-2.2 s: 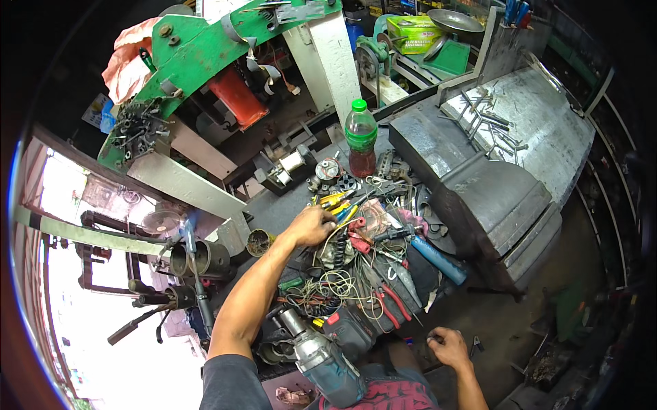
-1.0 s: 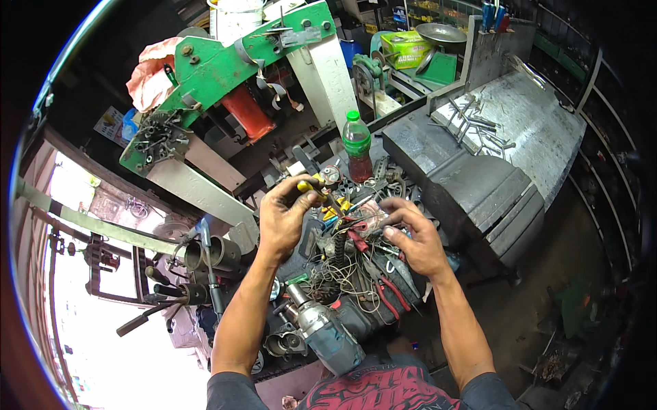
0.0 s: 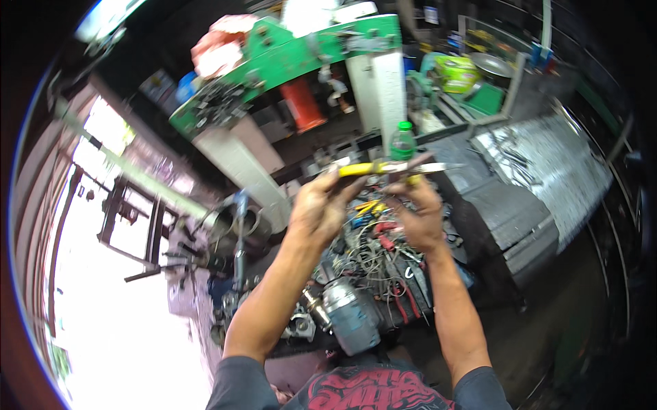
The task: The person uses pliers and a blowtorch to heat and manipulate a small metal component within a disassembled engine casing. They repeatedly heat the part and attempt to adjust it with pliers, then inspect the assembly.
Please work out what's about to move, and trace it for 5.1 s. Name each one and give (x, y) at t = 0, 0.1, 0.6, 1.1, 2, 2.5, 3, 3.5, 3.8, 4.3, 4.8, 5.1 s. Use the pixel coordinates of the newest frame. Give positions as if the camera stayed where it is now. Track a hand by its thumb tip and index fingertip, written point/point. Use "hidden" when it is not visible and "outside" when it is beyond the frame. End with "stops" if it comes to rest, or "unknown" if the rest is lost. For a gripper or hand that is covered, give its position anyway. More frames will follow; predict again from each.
yellow-handled long-nose pliers: (388, 167) (401, 150) (221, 157) (184, 325) (219, 365) (222, 365) (189, 334) (192, 197) (207, 189) (210, 195) (209, 194) (209, 189)
blowtorch with black handle: (240, 251) (240, 251) (240, 251) (240, 251) (240, 251) (240, 251) (240, 251) (253, 234) stops
left hand: (333, 164)/(347, 163) (338, 149)/(353, 145) (198, 201)/(266, 188) (189, 346)/(197, 345) (214, 378)/(213, 369) (218, 378)/(213, 374) (194, 346)/(193, 338) (188, 214)/(188, 204) (199, 210)/(198, 201) stops
right hand: (387, 204)/(385, 193) (399, 181)/(394, 170) (286, 197)/(262, 177) (209, 355)/(203, 346) (225, 357)/(221, 351) (224, 357)/(220, 351) (259, 273)/(270, 269) (258, 243)/(269, 248) (264, 239)/(272, 245) (258, 241)/(266, 251) (262, 240)/(271, 248) (262, 239)/(271, 248)

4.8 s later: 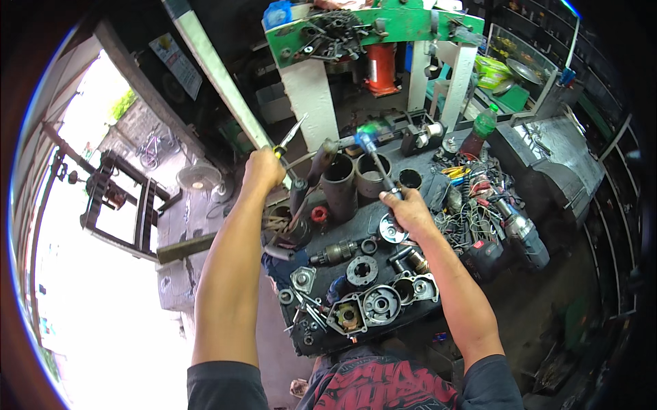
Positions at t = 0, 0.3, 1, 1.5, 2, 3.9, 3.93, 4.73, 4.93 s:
yellow-handled long-nose pliers: (285, 141) (290, 135) (206, 290) (266, 342) (249, 336) (268, 323) (268, 324) (269, 312) (271, 314)
blowtorch with black handle: (388, 181) (389, 183) (401, 172) (422, 169) (426, 176) (384, 187) (385, 188) stops
left hand: (275, 167)/(270, 159) (277, 163)/(271, 154) (229, 310)/(222, 297) (280, 355)/(277, 355) (263, 345)/(261, 346) (286, 335)/(281, 334) (286, 334)/(282, 333) (285, 326)/(282, 328) (287, 326)/(283, 328)
right hand: (382, 194)/(387, 204) (384, 192)/(390, 204) (407, 184)/(422, 187) (422, 176)/(438, 175) (438, 177)/(437, 174) (382, 201)/(388, 208) (382, 199)/(389, 207) (441, 319)/(448, 310) (448, 309)/(454, 299)

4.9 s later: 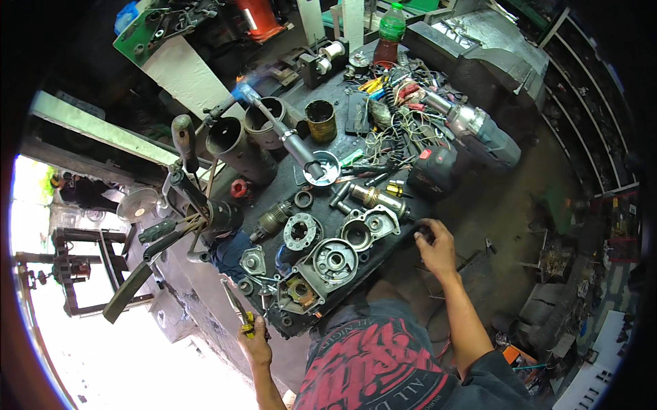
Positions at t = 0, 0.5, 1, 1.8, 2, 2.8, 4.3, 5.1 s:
yellow-handled long-nose pliers: (240, 312) (261, 323) (259, 323) (257, 315) (252, 320) (262, 315) (256, 330) (247, 325)
left hand: (260, 317)/(259, 319) (277, 326)/(278, 330) (274, 326)/(273, 326) (270, 320)/(269, 318) (269, 323)/(267, 322) (279, 318)/(277, 316) (280, 332)/(278, 332) (274, 322)/(272, 318)
right hand: (418, 236)/(421, 222) (416, 230)/(418, 218) (434, 239)/(439, 230) (419, 270)/(420, 269) (418, 275)/(418, 275) (416, 279)/(416, 279) (415, 291)/(415, 288) (401, 223)/(400, 219)

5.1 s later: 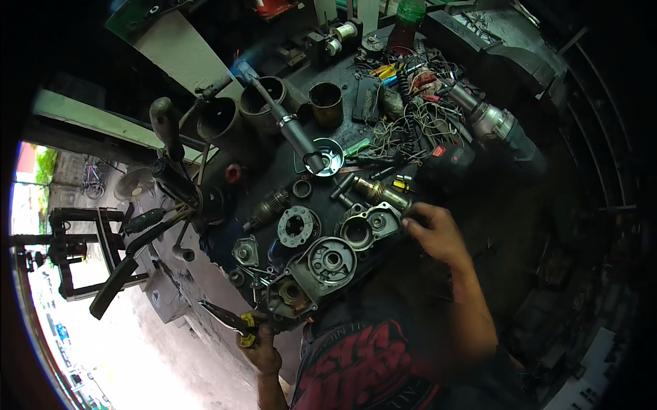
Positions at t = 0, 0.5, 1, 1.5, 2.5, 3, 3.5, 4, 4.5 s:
yellow-handled long-nose pliers: (236, 323) (248, 315) (252, 307) (256, 300) (260, 294) (260, 294) (260, 293) (257, 289) (249, 290)
aluminium engine casing: (310, 277) (313, 278) (309, 278) (299, 276) (300, 275) (299, 276) (299, 277) (300, 275) (296, 281)
test probe with black coiled cord: (402, 133) (409, 120) (371, 176) (336, 227) (338, 218) (330, 219) (326, 221) (333, 219) (341, 209)
left hand: (264, 321)/(262, 316) (286, 313)/(270, 305) (296, 308)/(267, 288) (299, 310)/(272, 287) (301, 306)/(274, 284) (300, 305)/(274, 284) (300, 305)/(273, 284) (297, 303)/(270, 280) (294, 304)/(269, 278)
right hand: (406, 223)/(406, 219) (384, 160)/(383, 154) (361, 255)/(343, 218) (307, 294)/(296, 278) (309, 286)/(298, 270) (307, 292)/(296, 277) (304, 298)/(291, 285) (303, 294)/(289, 282) (303, 286)/(293, 272)

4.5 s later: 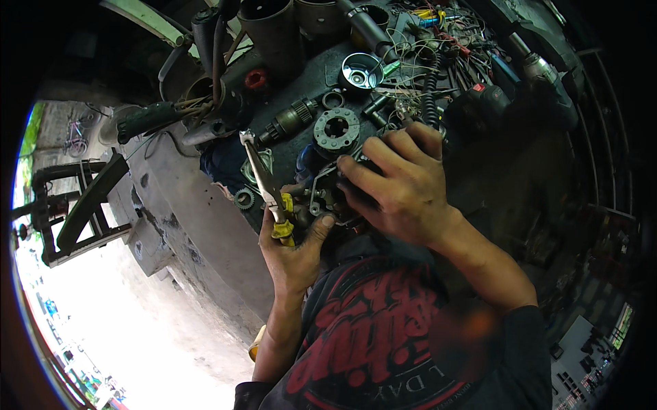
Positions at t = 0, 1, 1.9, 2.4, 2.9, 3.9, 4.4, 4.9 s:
aluminium engine casing: (344, 184) (342, 184) (345, 178) (354, 181) (354, 178) (354, 177) stops
test probe with black coiled cord: (430, 92) (441, 103) (441, 103) (445, 119) stops
right hand: (354, 190)/(351, 166) (352, 197)/(354, 183) (347, 199)/(351, 183) (376, 205)/(362, 175) (364, 216)/(342, 190) (366, 223)/(348, 193) (370, 207)/(353, 183) (356, 211)/(348, 190)

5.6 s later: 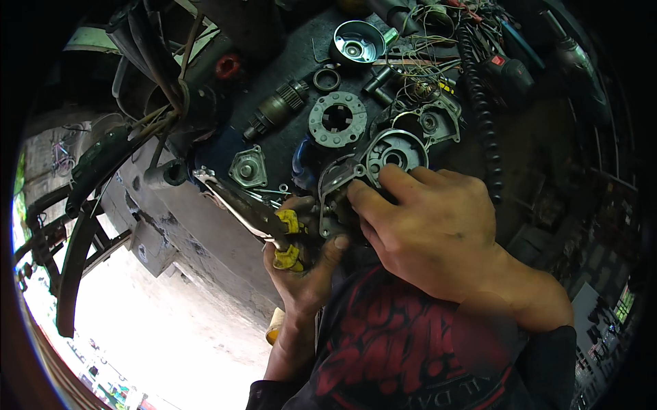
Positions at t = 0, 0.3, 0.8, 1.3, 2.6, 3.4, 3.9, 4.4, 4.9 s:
yellow-handled long-nose pliers: (270, 230) (268, 235) (260, 244) (258, 243) (268, 227) (266, 222) (275, 216) (277, 212) (269, 213)
left hand: (346, 236)/(304, 195) (344, 244)/(301, 202) (341, 248)/(302, 214) (339, 249)/(294, 212) (341, 242)/(307, 210) (337, 243)/(307, 204) (343, 235)/(308, 198) stops
right hand: (377, 224)/(367, 197) (373, 245)/(379, 213) (377, 245)/(378, 219) (367, 244)/(371, 232) (376, 246)/(367, 217) (379, 243)/(350, 215) (376, 240)/(363, 207) (381, 236)/(355, 209) (388, 240)/(361, 215)

